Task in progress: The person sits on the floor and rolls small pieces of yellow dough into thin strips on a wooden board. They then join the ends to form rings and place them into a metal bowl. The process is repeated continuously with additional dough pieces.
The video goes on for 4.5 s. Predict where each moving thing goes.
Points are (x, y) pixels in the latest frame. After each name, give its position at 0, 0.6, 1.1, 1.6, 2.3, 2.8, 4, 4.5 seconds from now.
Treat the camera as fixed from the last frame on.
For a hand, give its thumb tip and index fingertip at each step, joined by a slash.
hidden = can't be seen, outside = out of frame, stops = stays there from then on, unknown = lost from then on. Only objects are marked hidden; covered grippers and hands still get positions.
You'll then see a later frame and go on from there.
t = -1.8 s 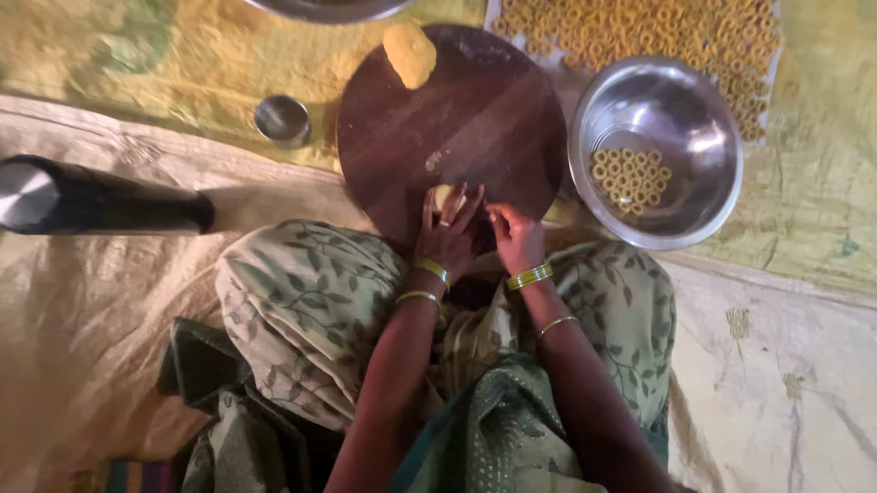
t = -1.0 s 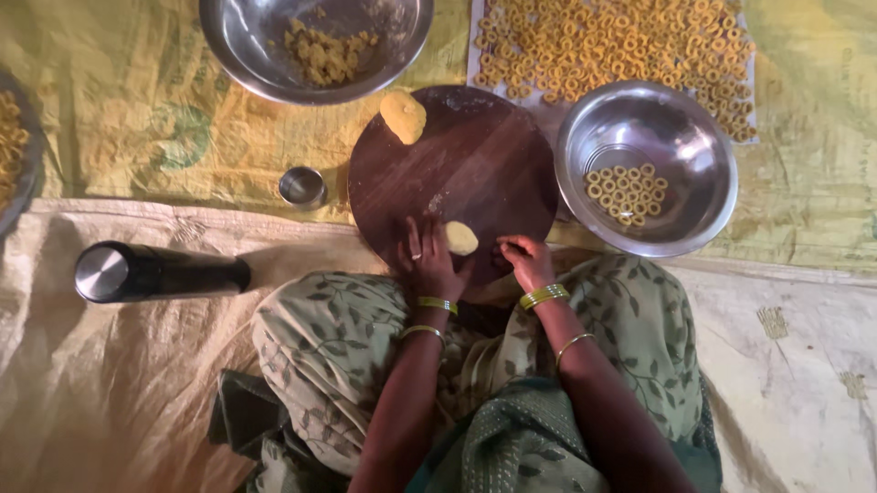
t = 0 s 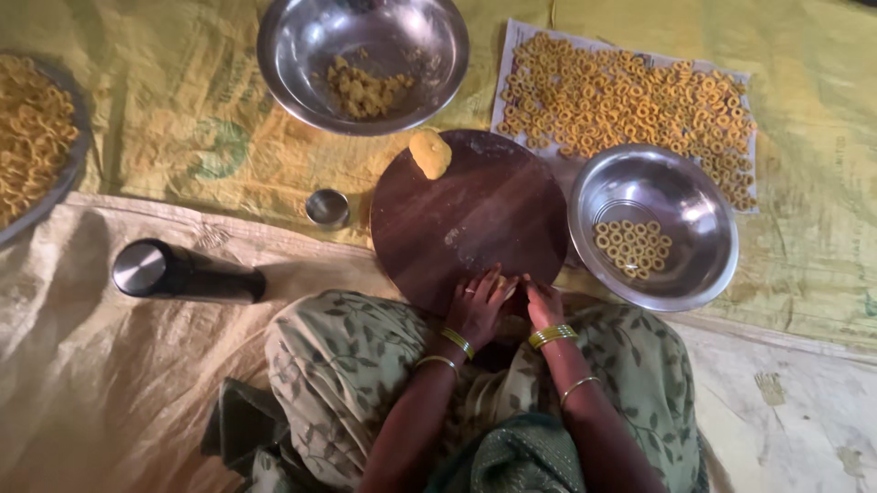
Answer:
small piece of yellow dough: (490, 282) (496, 283) (461, 265) (492, 241) (495, 269) (496, 276) hidden hidden
left hand: (498, 309)/(511, 279) (501, 298)/(513, 277) (471, 272)/(451, 251) (499, 256)/(489, 222) (515, 310)/(515, 274) (445, 255)/(445, 243) (386, 192)/(382, 187) (406, 211)/(399, 206)
right hand: (527, 278)/(521, 279) (529, 279)/(516, 284) (527, 276)/(513, 282) (520, 280)/(516, 280) (516, 287)/(535, 263) (521, 295)/(531, 276) (427, 231)/(442, 201) (432, 310)/(459, 270)

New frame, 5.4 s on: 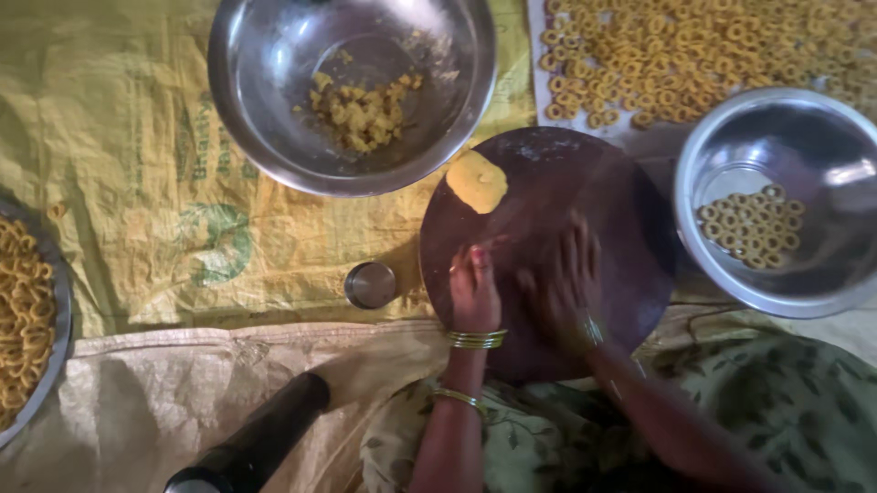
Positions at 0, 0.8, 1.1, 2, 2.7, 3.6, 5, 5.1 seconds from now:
small piece of yellow dough: hidden hidden hidden (616, 265) (563, 271) (540, 282) (586, 236) (589, 241)
left hand: (480, 250)/(499, 243) (454, 261)/(473, 244) (467, 252)/(481, 247) (446, 252)/(465, 239) (447, 254)/(463, 240) unknown
right hand: (526, 274)/(560, 244) (537, 278)/(578, 230) (522, 201)/(574, 146) (532, 248)/(567, 196) (567, 215)/(616, 179) (547, 264)/(585, 225) (517, 183)/(566, 142) (513, 203)/(549, 156)

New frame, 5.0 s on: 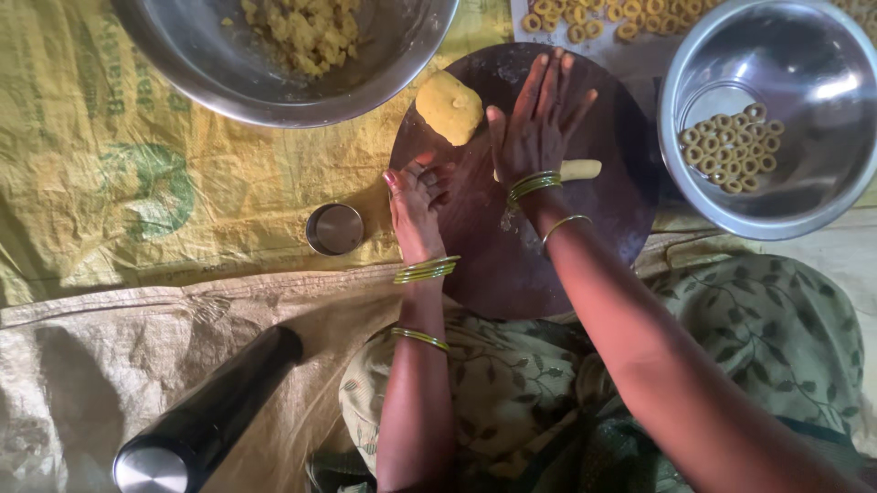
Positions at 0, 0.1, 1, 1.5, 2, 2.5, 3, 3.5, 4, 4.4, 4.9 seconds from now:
small piece of yellow dough: (562, 171) (566, 176) (531, 223) (535, 158) (557, 249) (524, 202) (543, 205) (550, 260) (560, 241) (558, 247) (547, 231)
left hand: (383, 172)/(429, 152) (381, 172)/(428, 153) (376, 175)/(425, 152) (379, 174)/(428, 149) (373, 176)/(421, 150) (372, 177)/(423, 150) (380, 170)/(427, 148) (443, 185)/(444, 170) (539, 262)/(547, 228) (543, 252)/(541, 234) (542, 250)/(528, 232)
right hand: (484, 111)/(539, 58) (481, 136)/(520, 77) (528, 216)/(552, 164) (508, 89)/(552, 36) (531, 278)/(547, 226) (522, 183)/(546, 136) (496, 203)/(509, 149) (538, 297)/(549, 255) (556, 265)/(566, 225) (562, 268)/(574, 230) (594, 253)/(624, 209)

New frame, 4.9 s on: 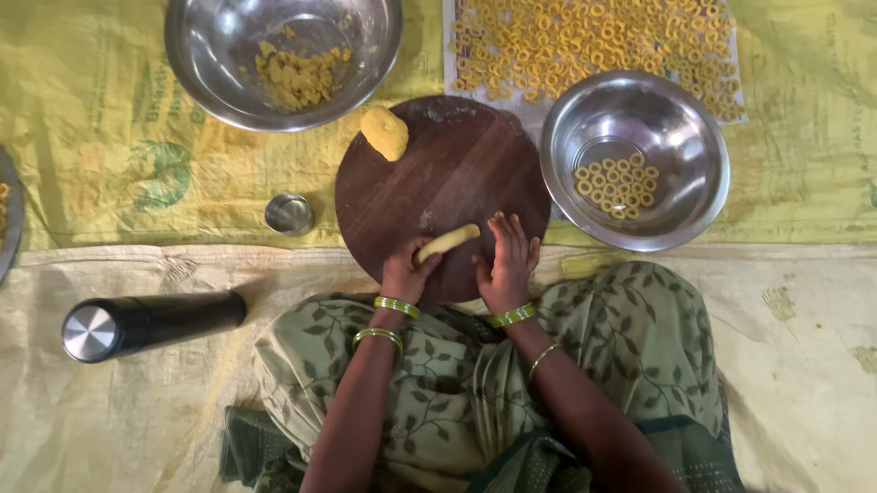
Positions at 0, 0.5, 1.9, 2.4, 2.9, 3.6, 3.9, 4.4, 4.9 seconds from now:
small piece of yellow dough: (445, 242) (457, 259) (354, 201) (345, 197) (361, 215) (386, 247) (383, 234) (440, 242) (419, 244)
long yellow dough stick: hidden hidden (418, 214) (367, 150) stops
left hand: (439, 256)/(431, 242) (451, 265)/(446, 245) (340, 198)/(343, 180) (315, 191)/(327, 178) (329, 192)/(357, 190) (363, 223)/(385, 222) (395, 225)/(388, 217) (450, 243)/(441, 226) (395, 239)/(395, 225)
right hand: (475, 258)/(489, 221) (460, 269)/(465, 246) (426, 238)/(428, 201) (412, 219)/(406, 193) (454, 276)/(444, 240) (460, 279)/(451, 242) (457, 279)/(448, 244) (462, 268)/(455, 242) (466, 269)/(456, 246)

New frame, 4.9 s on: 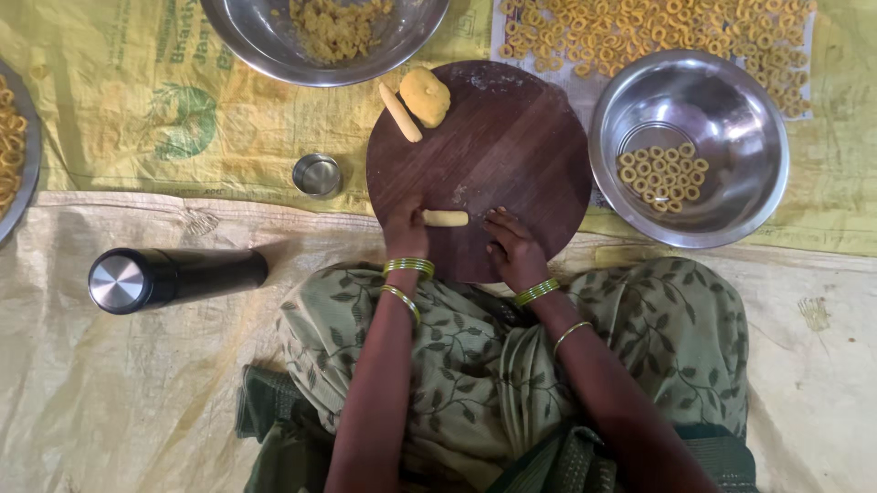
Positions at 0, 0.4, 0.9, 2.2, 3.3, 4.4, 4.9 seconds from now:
small piece of yellow dough: (444, 218) (440, 215) (446, 227) (476, 249) (510, 218) (501, 213) (486, 223)
short yellow dough stick: hidden hidden hidden hidden (391, 155) (397, 129) (397, 129)
left hand: (420, 211)/(421, 195) (424, 237)/(423, 194) (422, 243)/(407, 200) (462, 248)/(463, 240) (397, 159)/(386, 151) (469, 224)/(472, 205) (471, 221)/(471, 214)
right hand: (493, 247)/(485, 223) (481, 256)/(479, 216) (479, 251)/(481, 212) (490, 251)/(483, 235) (510, 222)/(513, 210) (518, 216)/(509, 204) (501, 223)/(493, 213)

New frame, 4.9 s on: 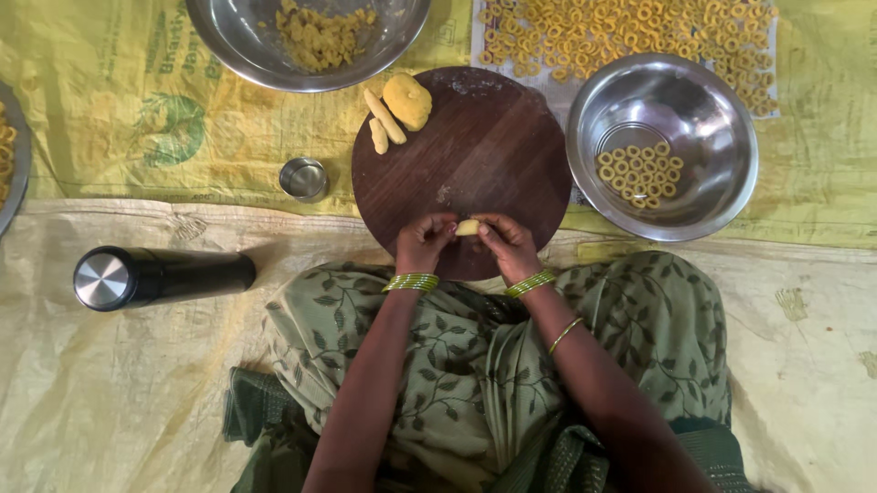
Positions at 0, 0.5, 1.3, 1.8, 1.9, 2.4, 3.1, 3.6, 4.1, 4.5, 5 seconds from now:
small piece of yellow dough: (467, 227) (483, 229) (478, 237) (475, 241) (474, 235) (485, 216) (477, 220) hidden hidden hidden (469, 223)
left hand: (453, 225)/(453, 218) (436, 223)/(437, 213) (432, 223)/(433, 213) (431, 222)/(431, 213) (430, 222)/(431, 213) (426, 221)/(428, 211) (434, 185)/(432, 180) (372, 122)/(373, 120) (365, 117)/(371, 116) (359, 118)/(370, 118) (357, 121)/(371, 121)
right hand: (482, 226)/(474, 217) (493, 234)/(483, 222) (455, 265)/(456, 224) (474, 254)/(472, 232) (472, 252)/(472, 229) (482, 229)/(497, 192) (452, 257)/(487, 219) (452, 194)/(493, 164) (466, 104)/(502, 77) (437, 219)/(475, 185) (466, 219)/(490, 187)

